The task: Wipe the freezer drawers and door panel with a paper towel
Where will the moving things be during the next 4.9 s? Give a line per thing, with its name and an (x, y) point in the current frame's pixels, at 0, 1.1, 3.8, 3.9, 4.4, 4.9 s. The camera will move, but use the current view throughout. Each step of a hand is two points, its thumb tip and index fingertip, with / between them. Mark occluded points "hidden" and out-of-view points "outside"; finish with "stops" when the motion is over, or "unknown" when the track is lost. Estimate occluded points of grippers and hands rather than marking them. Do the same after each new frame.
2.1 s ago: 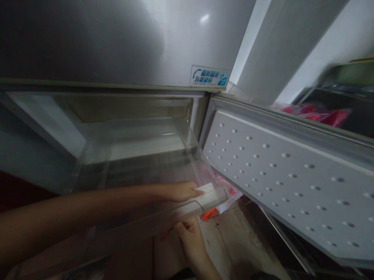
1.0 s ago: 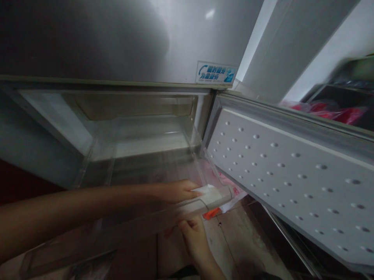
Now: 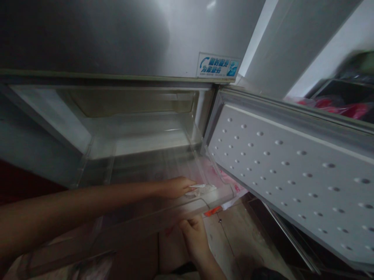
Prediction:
left hand: (197, 191)/(191, 197) (194, 191)/(190, 199) (202, 194)/(193, 200) (204, 194)/(195, 201) (190, 194)/(186, 203) unknown

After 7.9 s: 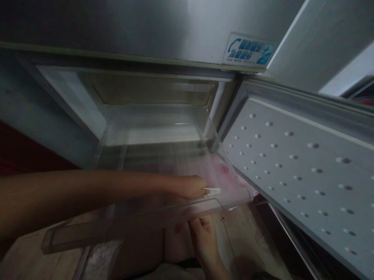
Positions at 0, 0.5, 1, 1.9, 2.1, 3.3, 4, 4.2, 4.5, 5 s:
white paper towel: (210, 193) (142, 199) (140, 200) (137, 200) (139, 200) (118, 204) (215, 192) (194, 192) (149, 199) (158, 197)
left hand: (208, 192)/(199, 200) (146, 204)/(134, 219) unknown

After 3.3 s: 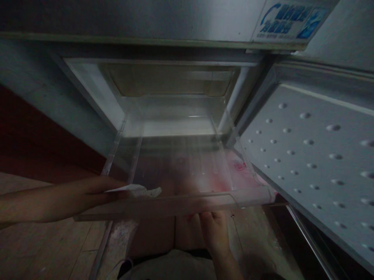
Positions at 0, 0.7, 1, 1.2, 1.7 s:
white paper towel: (136, 191) (231, 189) (209, 187) (164, 190) (172, 189)
left hand: (126, 197)/(137, 204) (225, 189)/(219, 199) (207, 191)/(200, 208) (165, 192)/(164, 204) (176, 189)/(170, 206)

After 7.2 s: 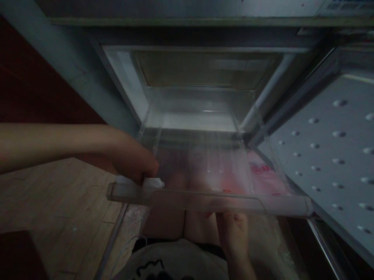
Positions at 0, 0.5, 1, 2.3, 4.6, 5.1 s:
white paper towel: (143, 185) (158, 186) (146, 186) hidden hidden hidden
left hand: (140, 183)/(148, 182) (154, 185)/(152, 190) (135, 185)/(136, 198) unknown

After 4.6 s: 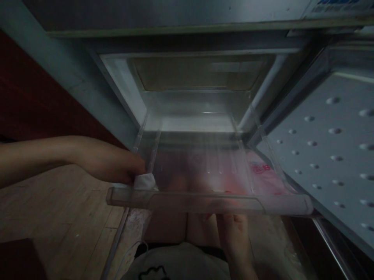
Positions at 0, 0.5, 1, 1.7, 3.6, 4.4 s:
white paper towel: hidden hidden (162, 173) (154, 188) (163, 184) hidden

